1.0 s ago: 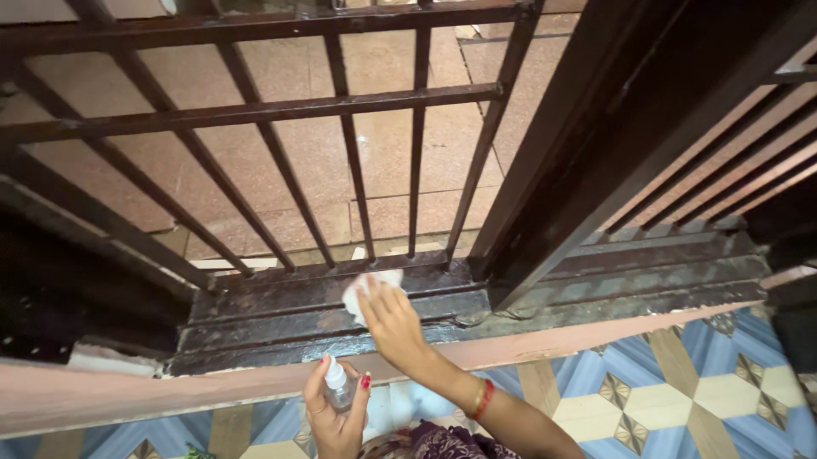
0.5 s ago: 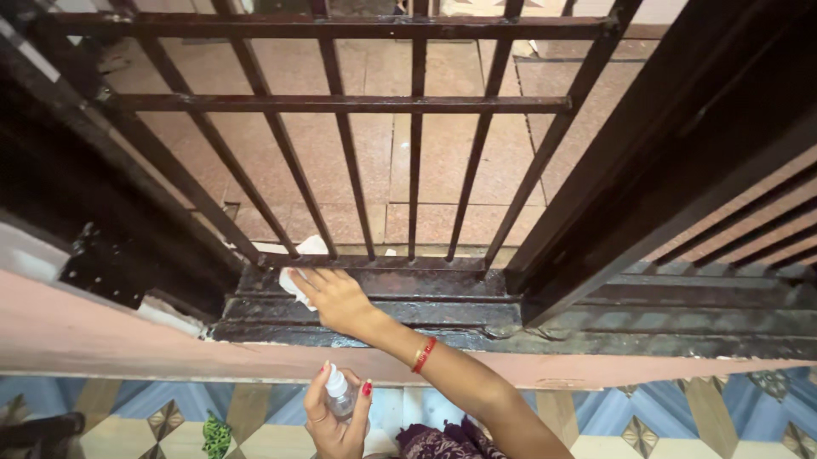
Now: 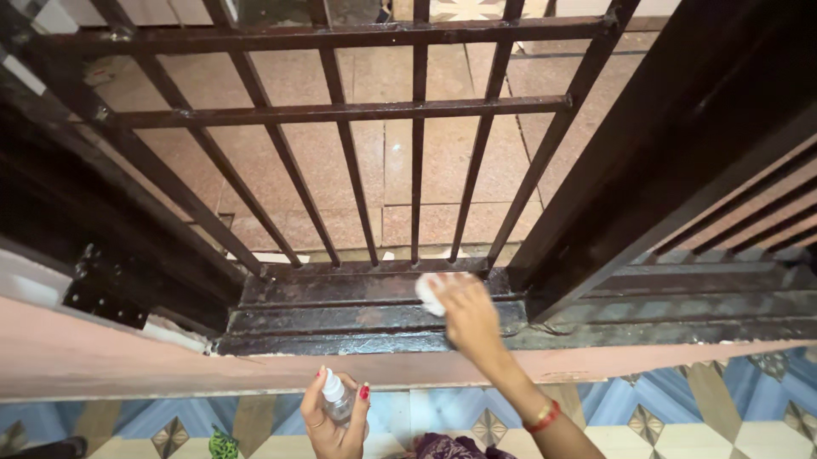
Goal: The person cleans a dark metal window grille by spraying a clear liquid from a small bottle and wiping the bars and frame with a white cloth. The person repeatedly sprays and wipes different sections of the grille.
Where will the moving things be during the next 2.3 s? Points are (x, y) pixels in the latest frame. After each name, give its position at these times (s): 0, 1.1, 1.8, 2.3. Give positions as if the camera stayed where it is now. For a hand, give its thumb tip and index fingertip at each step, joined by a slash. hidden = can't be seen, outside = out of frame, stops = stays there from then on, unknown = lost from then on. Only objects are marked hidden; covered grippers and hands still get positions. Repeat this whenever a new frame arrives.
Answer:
white cloth: (437, 292) (376, 291) (249, 303) (231, 311)
small clear spray bottle: (336, 398) (253, 370) (225, 369) (202, 381)
left hand: (366, 393)/(322, 373) (286, 370)/(245, 344) (259, 367)/(211, 345) (235, 377)/(187, 359)
right hand: (450, 304)/(432, 276) (383, 307)/(374, 286) (272, 322)/(246, 301) (253, 322)/(236, 296)

